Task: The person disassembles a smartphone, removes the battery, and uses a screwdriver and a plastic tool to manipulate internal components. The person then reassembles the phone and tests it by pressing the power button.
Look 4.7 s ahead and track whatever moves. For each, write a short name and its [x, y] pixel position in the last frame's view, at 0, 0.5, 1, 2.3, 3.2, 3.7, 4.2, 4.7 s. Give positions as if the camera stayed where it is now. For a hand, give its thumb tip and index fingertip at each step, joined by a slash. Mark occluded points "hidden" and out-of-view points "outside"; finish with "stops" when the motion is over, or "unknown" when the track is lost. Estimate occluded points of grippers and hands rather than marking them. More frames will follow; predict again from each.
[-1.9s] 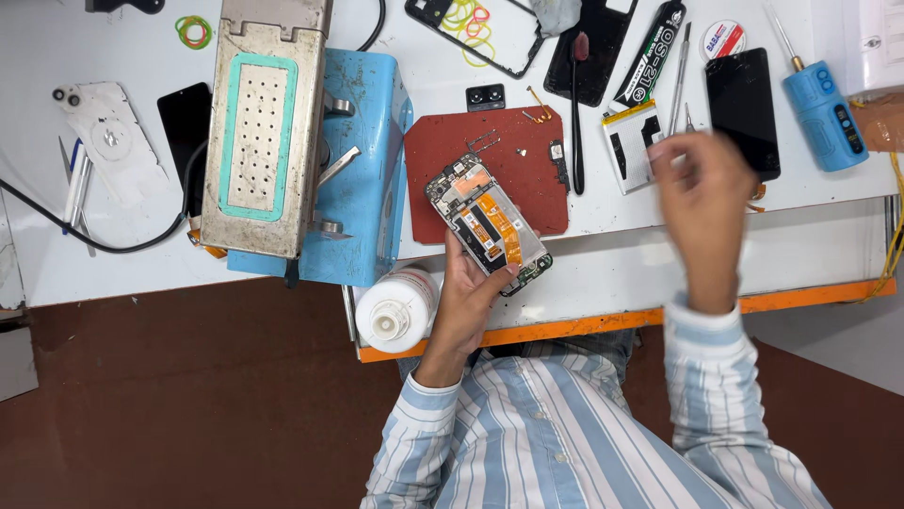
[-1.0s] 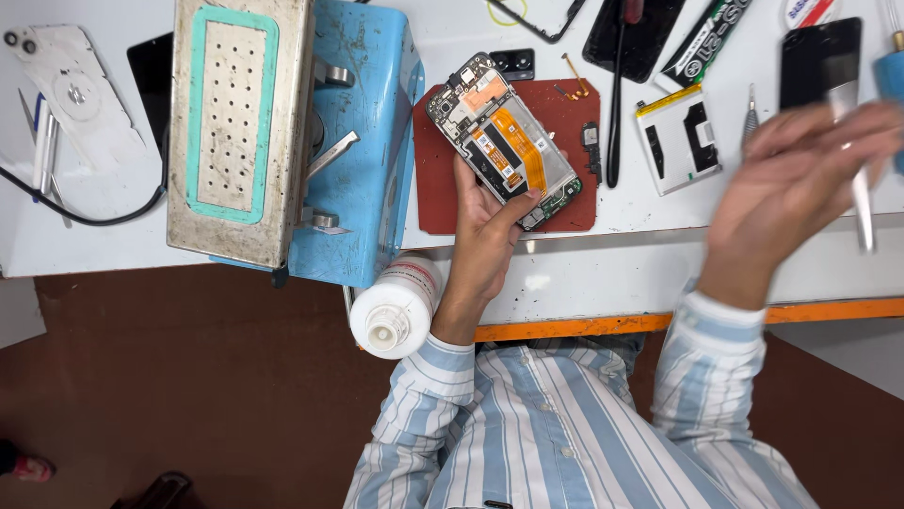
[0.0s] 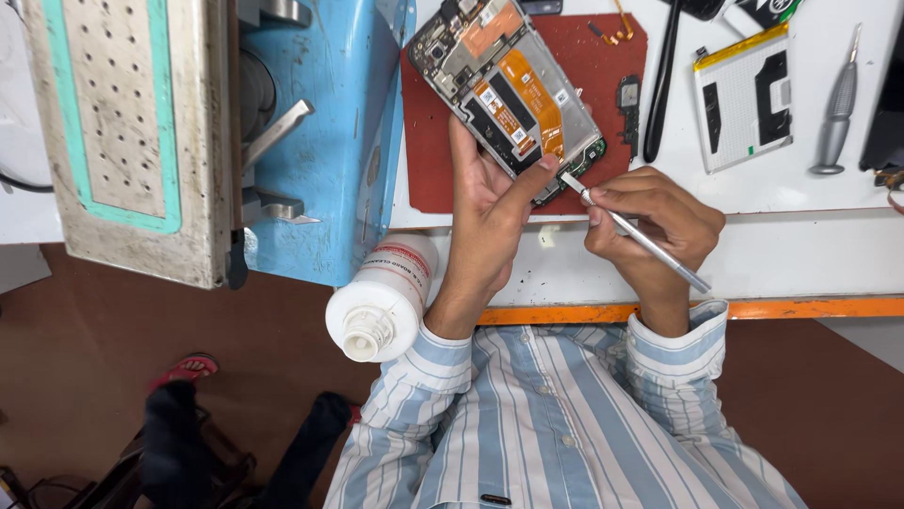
silver metal craft knife: [636, 233] [638, 230] [636, 235] [636, 235] [635, 235] [632, 238] [628, 242] [653, 244]
left hand: [552, 162]/[496, 89] [551, 165]/[494, 94] [551, 169]/[502, 105] [552, 171]/[500, 103] [551, 171]/[505, 108] [551, 171]/[497, 106] [549, 172]/[496, 107] [549, 174]/[489, 104]
right hand: [588, 201]/[600, 191] [593, 195]/[605, 186] [590, 199]/[600, 193] [587, 200]/[599, 193] [593, 199]/[603, 195] [591, 197]/[602, 197] [585, 201]/[597, 197] [611, 207]/[620, 201]

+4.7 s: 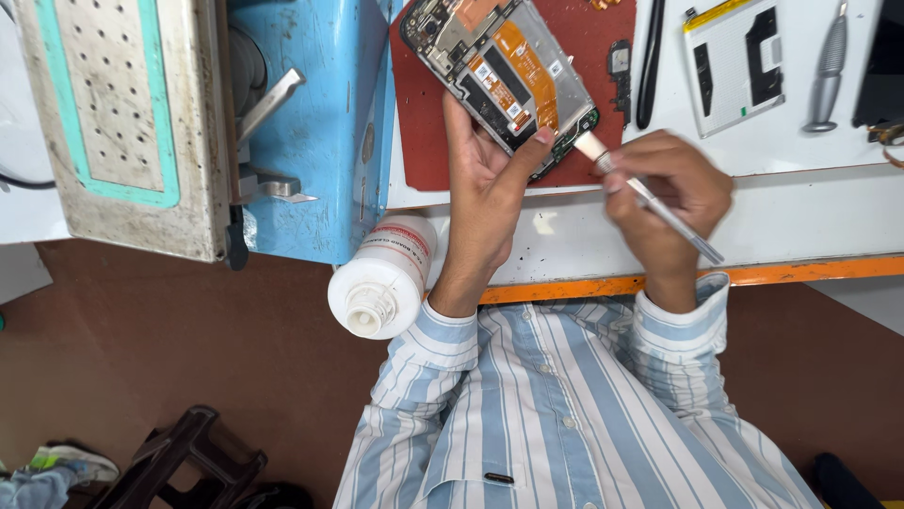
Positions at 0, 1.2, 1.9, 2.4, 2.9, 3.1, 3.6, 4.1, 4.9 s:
opened smartphone chassis with orange flex cable: [500, 76] [503, 94] [518, 108] [504, 101] [496, 98] [497, 93] stops
black toothbrush with pink bristles: hidden [753, 96] [617, 174] [649, 200] [631, 216] [613, 211] [643, 191] [618, 209] [631, 202]
left hand: [546, 138]/[484, 70] [533, 159]/[475, 76] [550, 192]/[557, 125] [545, 169]/[553, 108] [551, 166]/[548, 98] [549, 163]/[549, 99] [547, 155]/[541, 80] stops
right hand: [608, 166]/[616, 160] [737, 95]/[779, 53] [613, 180]/[608, 155] [641, 188]/[651, 172] [627, 209]/[639, 192] [611, 209]/[616, 190] [639, 191]/[643, 176] [625, 218]/[621, 199] [638, 210]/[636, 198]

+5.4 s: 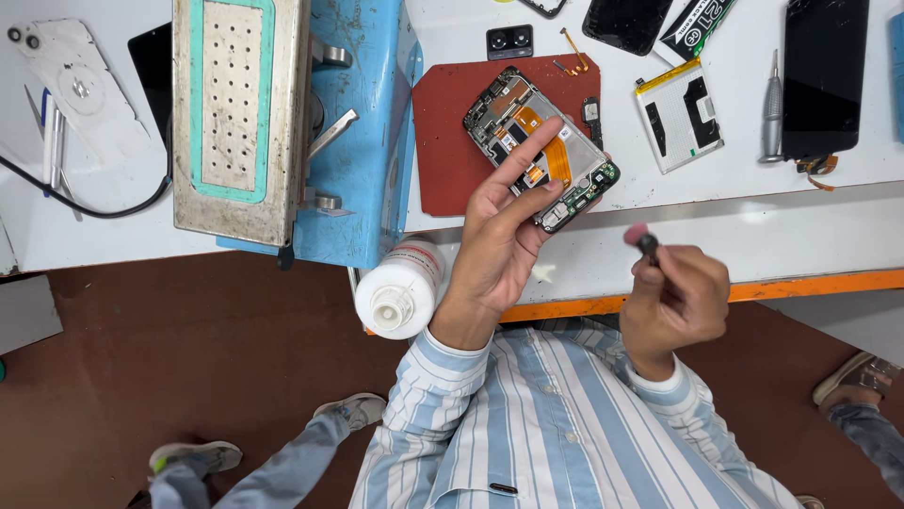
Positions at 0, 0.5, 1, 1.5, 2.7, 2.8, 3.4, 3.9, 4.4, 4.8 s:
opened smartphone chassis with orange flex cable: [541, 150] [534, 154] [531, 159] [517, 159] [519, 164] [519, 161] [505, 164] [499, 161] [505, 162] [495, 169]
black toothbrush with pink bristles: [658, 269] [625, 229] [640, 236] [597, 248] [631, 248] [616, 244] [594, 235] [597, 241] [592, 246] [581, 248]
left hand: [556, 186]/[556, 122] [557, 189]/[552, 124] [555, 195]/[548, 126] [544, 198]/[530, 132] [541, 197]/[537, 135] [543, 196]/[539, 135] [550, 205]/[526, 142] [543, 189]/[512, 136] [552, 190]/[498, 129] [553, 194]/[486, 134]
right hand: [645, 259]/[660, 246] [619, 231]/[630, 219] [634, 238]/[646, 230] [587, 245]/[599, 231] [623, 247]/[633, 232] [608, 243]/[620, 234] [591, 239]/[600, 223] [594, 254]/[599, 234] [583, 267]/[598, 248] [576, 256]/[586, 239]

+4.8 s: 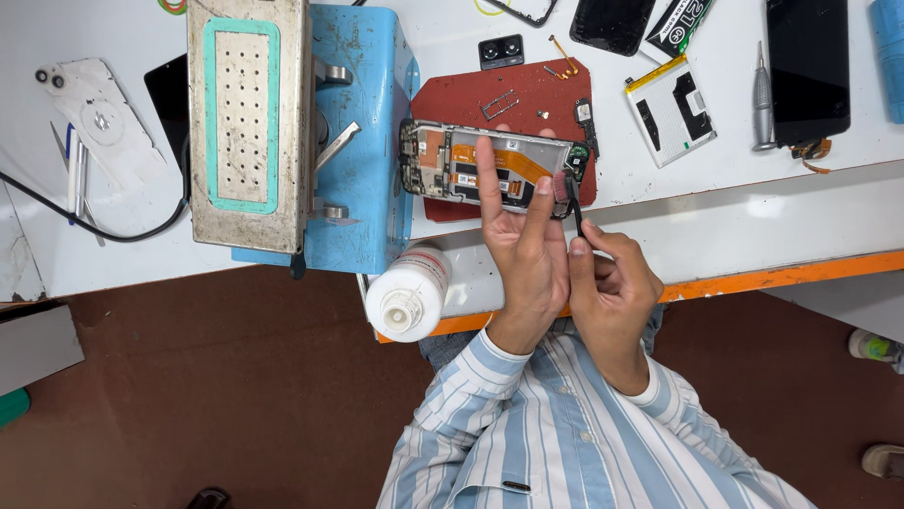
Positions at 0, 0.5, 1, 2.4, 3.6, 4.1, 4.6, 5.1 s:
opened smartphone chassis with orange flex cable: [493, 167] [516, 169] [492, 174] [492, 167] [501, 152] [502, 144] [518, 148] [524, 160]
black toothbrush with pink bristles: [581, 238] [587, 230] [585, 236] [575, 255] [593, 225] [590, 227] [617, 235] [611, 238]
left hand: [549, 186]/[483, 135] [568, 200]/[504, 143] [543, 192]/[472, 147] [548, 190]/[474, 137] [533, 173]/[508, 124] [536, 166]/[508, 115] [546, 166]/[521, 113] [551, 176]/[526, 118]
right hand: [576, 245]/[584, 229] [590, 237]/[595, 218] [582, 249]/[588, 233] [577, 270]/[578, 252] [587, 225]/[592, 212] [583, 227]/[586, 207] [613, 242]/[612, 220] [602, 232]/[609, 216]

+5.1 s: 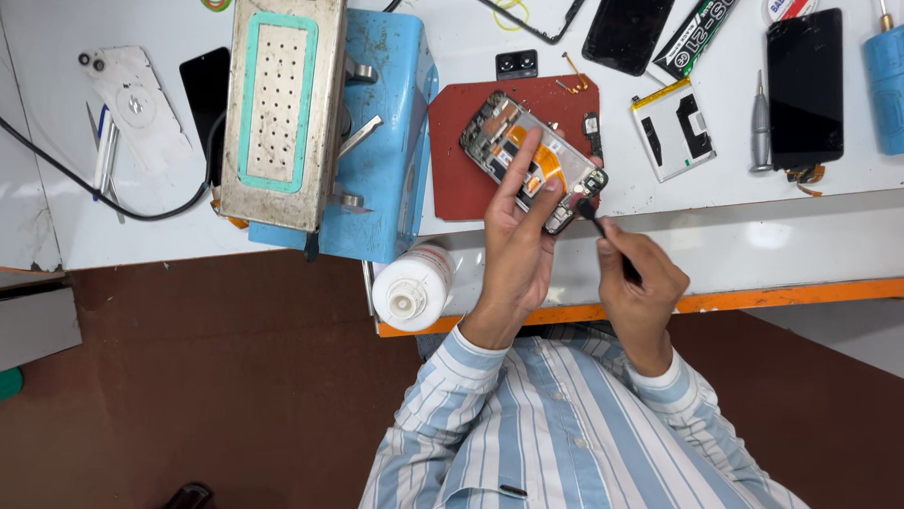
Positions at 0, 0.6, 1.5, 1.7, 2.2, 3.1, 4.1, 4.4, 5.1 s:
opened smartphone chassis with orange flex cable: [533, 161] [510, 163] [493, 163] [493, 160] [498, 157] [525, 168] [508, 157] [511, 155] [518, 165]
black toothbrush with pink bristles: [610, 242] [588, 251] [582, 225] [591, 222] [592, 221] [634, 235] [593, 229] [604, 224] [619, 235]
left hand: [557, 177]/[537, 123] [540, 182]/[516, 129] [530, 188]/[514, 141] [528, 186]/[510, 140] [532, 185]/[516, 137] [573, 234]/[545, 156] [545, 193]/[522, 135] [553, 190]/[525, 129] [553, 197]/[525, 131]
right hand: [603, 236]/[610, 221] [588, 257]/[587, 237] [597, 227]/[592, 209] [598, 226]/[598, 207] [599, 233]/[598, 215] [631, 236]/[636, 225] [590, 234]/[596, 221] [602, 232]/[605, 215] [619, 238]/[621, 218]

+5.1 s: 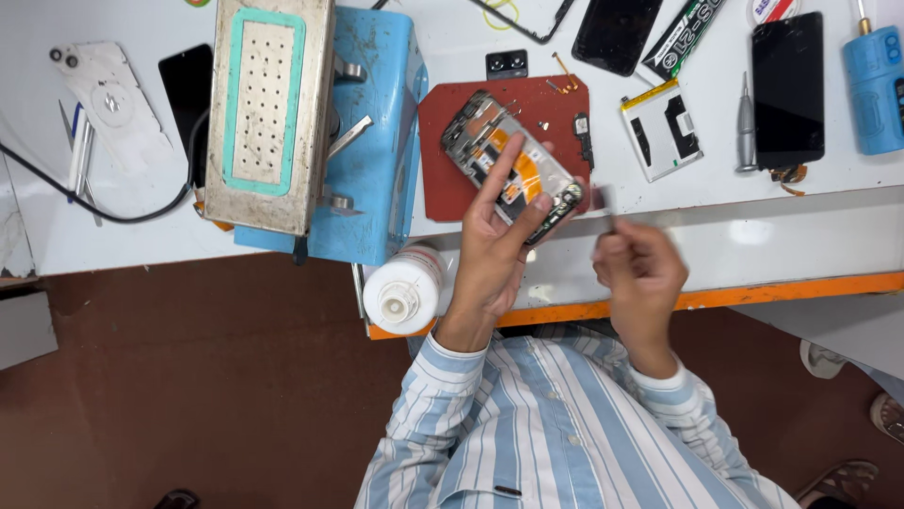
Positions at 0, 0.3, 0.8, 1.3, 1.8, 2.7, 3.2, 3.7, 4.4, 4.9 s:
opened smartphone chassis with orange flex cable: [513, 167] [526, 170] [494, 159] [497, 154] [495, 155] [513, 163] [529, 197] [511, 188] [500, 209] [496, 185]
black toothbrush with pink bristles: [616, 238] [640, 268] [608, 241] [591, 223] [598, 213] [750, 94] [741, 74] stops
left hand: [549, 199]/[520, 132] [556, 208]/[532, 134] [549, 198]/[509, 129] [542, 184]/[508, 128] [528, 177]/[504, 130] [543, 201]/[535, 147] [558, 261]/[571, 228] [554, 243]/[566, 221] [549, 260]/[543, 245] [532, 224]/[535, 204]
right hand: [614, 239]/[615, 220] [633, 267]/[642, 250] [604, 245]/[603, 228] [585, 227]/[587, 207] [599, 222]/[597, 201] [737, 126]/[744, 67] [652, 272]/[628, 219] [577, 254]/[595, 194] [566, 260]/[587, 212] [545, 236]/[561, 202]

